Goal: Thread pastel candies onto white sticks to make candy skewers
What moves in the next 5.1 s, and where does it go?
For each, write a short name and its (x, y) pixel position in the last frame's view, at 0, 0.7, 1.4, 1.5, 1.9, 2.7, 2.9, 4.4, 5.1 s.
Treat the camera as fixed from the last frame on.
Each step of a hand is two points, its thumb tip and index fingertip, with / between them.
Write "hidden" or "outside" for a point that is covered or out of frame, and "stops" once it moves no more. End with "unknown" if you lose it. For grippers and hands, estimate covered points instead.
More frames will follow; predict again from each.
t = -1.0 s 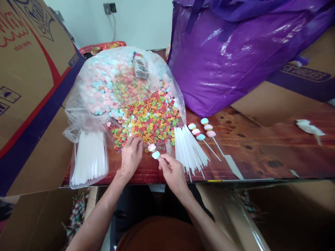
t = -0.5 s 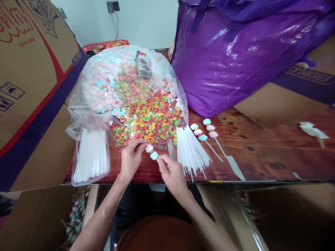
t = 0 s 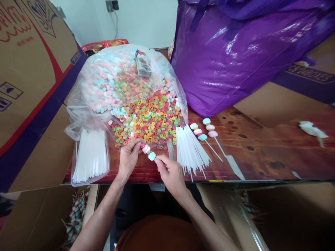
white stick with blue and pink candies: (151, 155) (152, 158) (151, 155) (151, 155) (151, 155) (149, 156) (149, 156) (153, 143) (149, 159)
red ring candy: (143, 146) (147, 151) (145, 146) (144, 145) (144, 145) (142, 147) (143, 147) (151, 131) (141, 150)
pink marshmallow candy: hidden hidden hidden hidden hidden hidden (129, 140) (147, 148) (136, 143)
left hand: (142, 142)/(144, 141) (149, 150)/(145, 148) (129, 135)/(133, 131) (129, 135)/(131, 131) (126, 132)/(127, 133) (128, 138)/(134, 133) (128, 141)/(133, 138) (149, 152)/(146, 143) (137, 144)/(135, 138)
right hand: (157, 159)/(154, 165) (156, 160)/(156, 169) (155, 158)/(155, 166) (155, 158)/(155, 166) (155, 158)/(155, 166) (154, 158)/(154, 166) (154, 158)/(154, 166) (153, 148)/(154, 152) (155, 164)/(154, 171)

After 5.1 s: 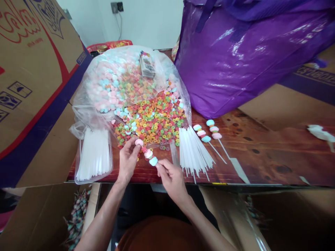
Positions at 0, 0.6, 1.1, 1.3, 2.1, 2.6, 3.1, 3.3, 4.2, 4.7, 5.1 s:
white stick with blue and pink candies: (152, 160) (153, 159) (151, 158) (150, 157) (217, 132) (209, 134) stops
red ring candy: (144, 150) (146, 149) (147, 149) (148, 149) (212, 124) hidden hidden hidden hidden hidden hidden
pink marshmallow candy: (139, 143) (143, 144) (145, 146) (148, 146) (211, 122) (202, 125) stops
pink marshmallow candy: hidden hidden hidden hidden (137, 143) (131, 143) (131, 143) (130, 141) (152, 149) (152, 151) (149, 151)
left hand: (140, 144)/(138, 138) (143, 147)/(144, 141) (143, 147)/(146, 143) (145, 149)/(148, 145) (136, 143)/(137, 142) (130, 143)/(128, 139) (128, 142)/(128, 137) (131, 142)/(133, 140) (146, 146)/(145, 146) (150, 149)/(147, 143) (147, 148)/(149, 147)
right hand: (158, 164)/(157, 172) (157, 163)/(157, 170) (155, 162)/(154, 168) (154, 160)/(153, 168) (221, 138)/(216, 139) (183, 149)/(183, 147) (190, 146)/(189, 149) (195, 146)/(191, 146) (152, 150)/(150, 150) (151, 152)/(151, 153) (149, 152)/(150, 155)

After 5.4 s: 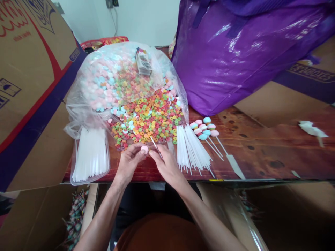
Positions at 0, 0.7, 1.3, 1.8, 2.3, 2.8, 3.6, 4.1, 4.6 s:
white skewer stick: (156, 146) (143, 156) (143, 164) (163, 160) (163, 162) (157, 163) (151, 163) (153, 156) (150, 158)
pink marshmallow candy: (144, 149) (137, 148) (138, 157) (160, 158) (161, 160) (154, 161) (149, 161) (152, 154) (149, 157)
orange ring candy: hidden hidden hidden hidden (149, 150) (143, 151) (144, 157) (150, 150) (147, 153)
left hand: (146, 150)/(145, 145) (137, 149)/(137, 145) (140, 160)/(139, 154) (145, 160)/(148, 153) (150, 155)/(155, 154) (143, 149)/(142, 147) (144, 156)/(142, 149) (130, 128)/(131, 122) (127, 133)/(129, 133)
right hand: (151, 151)/(148, 150) (147, 161)/(143, 166) (145, 166)/(141, 170) (162, 163)/(159, 169) (167, 165)/(160, 168) (162, 167)/(153, 165) (154, 165)/(154, 175) (154, 157)/(156, 170) (152, 160)/(155, 172)

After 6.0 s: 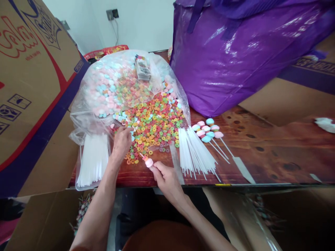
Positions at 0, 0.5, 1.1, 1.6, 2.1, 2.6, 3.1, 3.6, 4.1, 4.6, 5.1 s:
white skewer stick: (150, 164) (150, 164) (150, 163) (152, 162) (151, 161) (150, 159) (149, 159) (154, 158) stops
pink marshmallow candy: (149, 162) (149, 163) (149, 163) (151, 160) (150, 159) (149, 158) (148, 158) (154, 158) stops
orange ring candy: (146, 159) (146, 158) (146, 159) (148, 156) (147, 155) (147, 154) (149, 155) stops
blue marshmallow candy: hidden hidden (130, 126) (135, 139) (140, 147) (143, 150) (145, 154) (148, 151) (150, 151) (149, 151) (146, 151)
yellow ring candy: hidden hidden hidden hidden hidden hidden hidden hidden hidden (139, 139) (141, 146)
left hand: (130, 133)/(135, 130) (128, 134)/(133, 126) (128, 133)/(133, 130) (138, 141)/(136, 134) (142, 150)/(141, 142) (142, 154)/(143, 147) (144, 158)/(144, 150) (131, 140)/(135, 134) (140, 147)/(144, 145) (139, 142)/(141, 140) (142, 147)/(141, 145)
right hand: (153, 166)/(153, 175) (153, 166)/(152, 174) (152, 166)/(153, 176) (155, 164)/(153, 172) (155, 164)/(151, 167) (154, 163)/(149, 167) (149, 160)/(146, 166) (159, 162)/(156, 168) (160, 162)/(156, 168) (159, 163)/(156, 170) (158, 162)/(153, 165)

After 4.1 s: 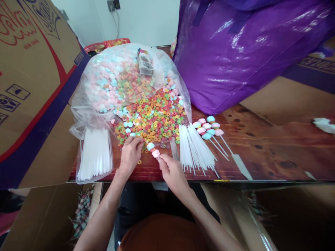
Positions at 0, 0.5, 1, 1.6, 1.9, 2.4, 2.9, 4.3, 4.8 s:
white skewer stick: (155, 153) (155, 154) (154, 154) (154, 154) (154, 153) (153, 155) (150, 161) (155, 155) (154, 155)
pink marshmallow candy: (155, 153) (155, 154) (154, 154) (154, 154) (154, 153) (153, 156) (151, 162) (154, 155) (154, 155)
blue marshmallow candy: (150, 146) (150, 147) (147, 147) (148, 148) (148, 147) (146, 150) (149, 158) (150, 149) (150, 148)
yellow ring candy: hidden (140, 134) (142, 141) (143, 144) (143, 144) (141, 147) (147, 153) (147, 146) (147, 145)
left hand: (141, 143)/(144, 141) (139, 137)/(142, 136) (144, 142)/(141, 141) (143, 143)/(143, 141) (142, 142)/(143, 140) (142, 146)/(141, 144) (151, 152)/(144, 149) (129, 127)/(133, 126) (130, 128)/(131, 122)
right hand: (160, 158)/(157, 163) (159, 158)/(156, 165) (159, 158)/(154, 161) (159, 157)/(154, 162) (159, 157)/(154, 162) (159, 160)/(157, 167) (154, 162)/(155, 173) (158, 159)/(157, 167) (158, 158)/(156, 165)

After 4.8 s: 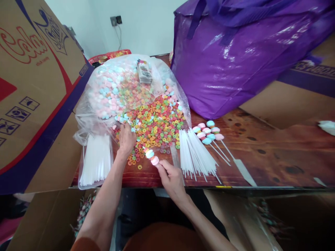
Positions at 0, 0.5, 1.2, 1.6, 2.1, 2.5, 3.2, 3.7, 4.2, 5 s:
white skewer stick: (154, 160) (154, 160) (152, 160) (153, 160) (154, 159) (214, 137) (210, 138) stops
white skewer stick: hidden hidden hidden hidden hidden hidden hidden (186, 150) (157, 155) (155, 157)
pink marshmallow candy: (154, 160) (154, 160) (153, 161) (153, 160) (154, 159) (214, 136) hidden hidden hidden hidden
blue marshmallow candy: (150, 154) (149, 154) (149, 154) (151, 154) (150, 154) (208, 131) hidden hidden hidden hidden
blue marshmallow candy: (126, 123) (141, 142) (144, 147) (148, 149) (145, 149) (203, 126) hidden hidden hidden hidden
blue marshmallow candy: hidden hidden hidden hidden hidden hidden hidden hidden (127, 132) (136, 149)
left hand: (131, 133)/(132, 128) (143, 145)/(141, 138) (142, 150)/(145, 143) (145, 153)/(148, 146) (141, 148)/(140, 141) (126, 136)/(128, 135) (126, 139)/(126, 136) (126, 136)/(129, 132) (131, 133)/(132, 130) (133, 149)/(136, 142)
right hand: (158, 164)/(156, 171) (158, 164)/(157, 171) (157, 163)/(154, 171) (157, 163)/(153, 169) (162, 161)/(158, 168) (221, 140)/(216, 141) (191, 151)/(190, 152) (185, 154)/(182, 153) (165, 163)/(160, 164) (163, 165)/(159, 167)

